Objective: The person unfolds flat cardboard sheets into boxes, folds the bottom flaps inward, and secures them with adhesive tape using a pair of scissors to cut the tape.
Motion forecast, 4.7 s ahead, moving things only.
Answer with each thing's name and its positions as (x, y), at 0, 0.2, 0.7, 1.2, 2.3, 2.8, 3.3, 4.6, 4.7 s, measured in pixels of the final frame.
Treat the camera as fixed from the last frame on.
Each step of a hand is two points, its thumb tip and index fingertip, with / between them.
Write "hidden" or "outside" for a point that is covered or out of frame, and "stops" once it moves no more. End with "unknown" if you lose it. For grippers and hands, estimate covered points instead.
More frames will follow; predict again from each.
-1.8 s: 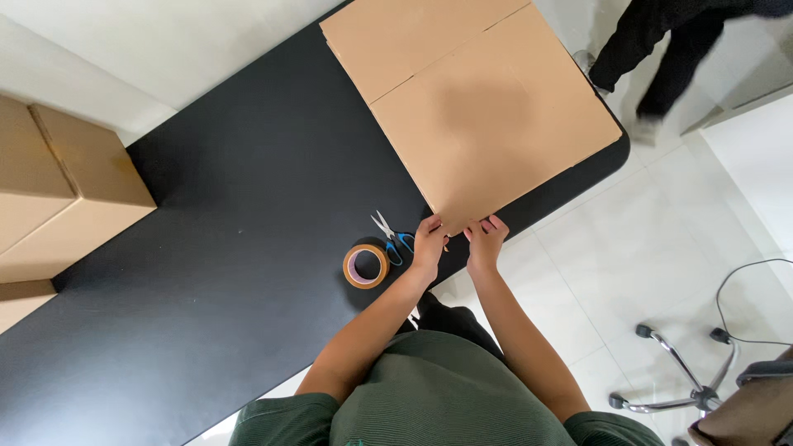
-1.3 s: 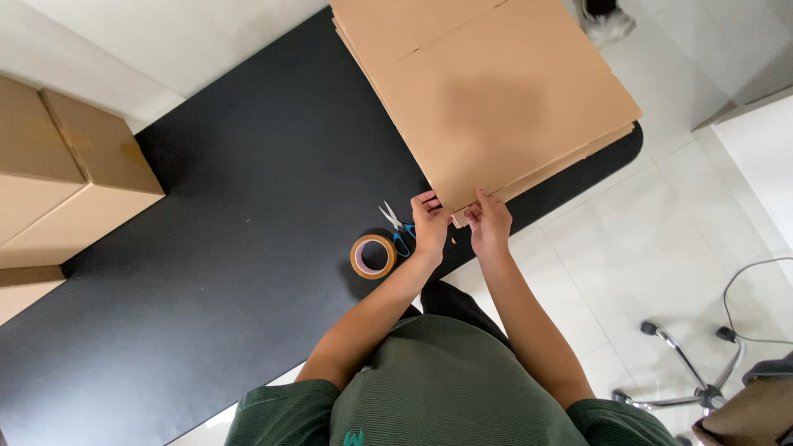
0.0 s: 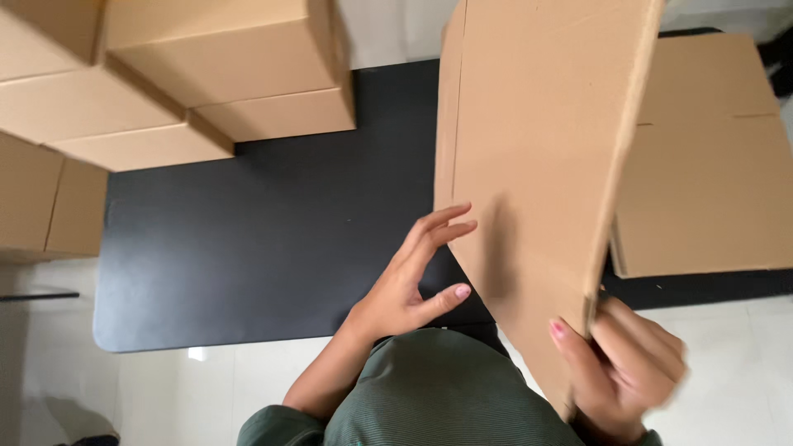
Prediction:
brown cardboard box: (539, 173) (506, 203) (328, 169) (323, 197) (319, 227) (344, 211) (358, 218) (354, 225) (349, 227)
left hand: (467, 287)/(473, 226) (365, 245)/(353, 184) (174, 177)/(118, 139) (199, 196)/(159, 164) (248, 295)/(257, 308) (235, 324)/(238, 320) (214, 332)/(224, 347) (211, 352)/(266, 328) (217, 349)/(270, 323)
right hand: (563, 312)/(579, 348) (573, 389)/(578, 369) (461, 305)/(458, 290) (458, 251)/(463, 262) (448, 238)/(427, 215) (465, 245)/(444, 211) (468, 260)/(459, 216) (447, 225)/(460, 184) (424, 242)/(437, 192)

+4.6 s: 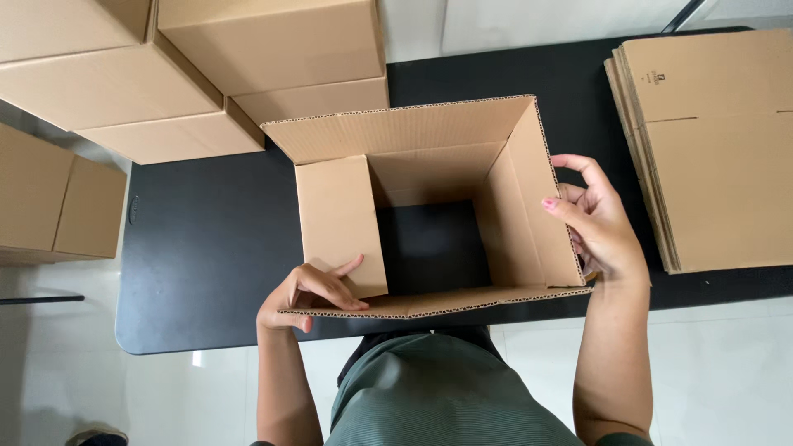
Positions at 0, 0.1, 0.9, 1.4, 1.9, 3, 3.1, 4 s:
brown cardboard box: (434, 208) (429, 210) (420, 211) (416, 212) (419, 217) stops
roll of brown packing tape: (572, 264) (572, 264) (572, 264) (572, 264) (572, 264) (588, 226) (599, 198) (400, 196)
left hand: (307, 336)/(351, 314) (311, 333)/(354, 309) (324, 241)/(308, 205) (413, 246)/(386, 201) (417, 250)/(384, 204) (410, 248)/(392, 204) (411, 244)/(392, 201) (397, 220)/(372, 190)
right hand: (548, 204)/(555, 162) (523, 221)/(530, 171) (579, 207)/(542, 192) (482, 149)/(495, 98) (469, 226)/(461, 213) (583, 247)/(595, 238) (596, 225)/(603, 214) (397, 231)/(406, 222)

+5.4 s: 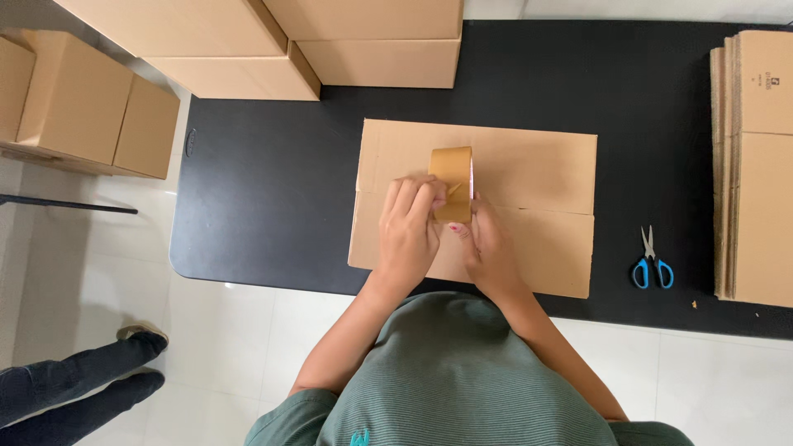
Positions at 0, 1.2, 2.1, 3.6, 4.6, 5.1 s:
left hand: (434, 194)/(441, 206) (407, 176)/(398, 172) (346, 180)/(341, 180) (342, 205)/(367, 182) (394, 224)/(341, 164) (397, 217)/(364, 143)
right hand: (449, 216)/(455, 208) (467, 204)/(488, 180) (475, 202)/(480, 168) (472, 201)/(484, 176) (488, 192)/(484, 157) (486, 195)/(476, 152)

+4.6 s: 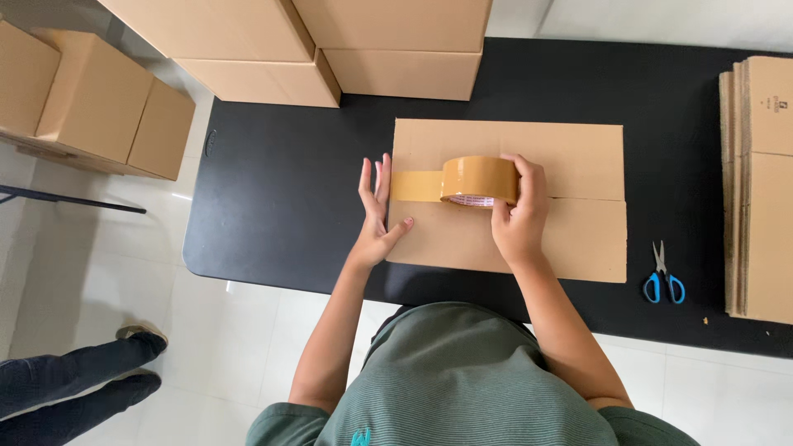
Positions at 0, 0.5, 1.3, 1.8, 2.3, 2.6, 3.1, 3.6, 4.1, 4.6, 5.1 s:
brown cardboard box: (508, 198) (508, 198) (508, 198) (508, 198) (508, 198) (508, 198) (508, 198) (492, 189) (506, 191) (508, 192) (499, 190)
roll of brown packing tape: (480, 181) (484, 181) (668, 211) (654, 216) (634, 217) (630, 215) (642, 212) (637, 213) (634, 216) (663, 219) (716, 212)
left hand: (415, 219)/(367, 158) (418, 212)/(389, 140) (421, 207)/(403, 139) (425, 209)/(402, 140) (515, 232)/(472, 172) (663, 261)/(625, 182) (458, 173)/(410, 146) (421, 168)/(384, 169) (579, 226)/(553, 166) (581, 225)/(545, 164) (745, 214)/(723, 182)
right hand: (510, 190)/(508, 155) (507, 194)/(502, 149) (695, 221)/(675, 173) (666, 217)/(653, 185) (645, 213)/(640, 185) (640, 206)/(635, 184) (652, 209)/(658, 182) (634, 207)/(635, 203) (632, 211)/(628, 210) (685, 226)/(696, 210) (719, 222)/(747, 197)

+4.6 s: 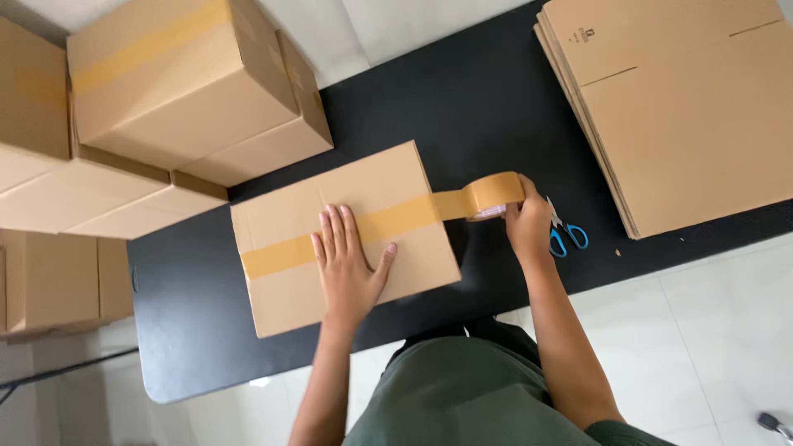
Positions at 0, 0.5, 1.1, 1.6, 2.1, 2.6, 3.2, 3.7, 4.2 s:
roll of brown packing tape: (494, 196) (508, 183) (519, 178) (520, 177) (525, 179) (527, 179) (556, 195) (532, 228) (521, 240)
blue-handled scissors: (563, 228) (563, 228) (556, 228) (519, 248) (486, 239) (488, 234) (497, 251) (562, 242) (559, 227)
left hand: (396, 247)/(345, 208) (505, 187)/(498, 157) (510, 167)/(512, 168) (513, 167)/(513, 167) (518, 166)/(517, 167) (521, 169)/(523, 167) (560, 202)/(561, 188) (536, 251)/(544, 243) (536, 262)/(538, 241)
right hand: (514, 195)/(517, 177) (530, 184)/(534, 156) (543, 244)/(567, 235) (513, 270)/(523, 258) (480, 246)/(480, 251) (479, 244)/(484, 247) (495, 249)/(497, 263) (558, 259)/(581, 251) (552, 231)/(556, 225)

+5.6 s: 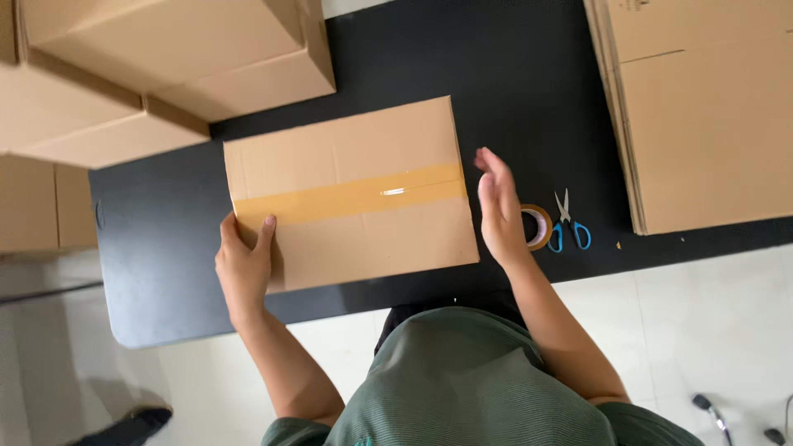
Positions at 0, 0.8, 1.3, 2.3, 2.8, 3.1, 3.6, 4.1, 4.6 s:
brown cardboard box: (351, 196) (355, 190) (365, 199) (364, 228) (371, 222) (365, 228) (364, 214) stops
left hand: (274, 215)/(238, 213) (218, 218)/(274, 215) (183, 256)/(229, 211) (249, 298)/(242, 232) (329, 284)/(318, 231) (307, 357)/(327, 267) (325, 253)/(290, 209) (327, 258)/(290, 222) (322, 241)/(311, 216)
right hand: (488, 178)/(485, 150) (461, 195)/(432, 203) (479, 177)/(466, 180) (401, 259)/(387, 217) (399, 250)/(396, 205) (415, 226)/(403, 201) (378, 163)/(367, 125) (381, 226)/(384, 225) (497, 240)/(485, 224)

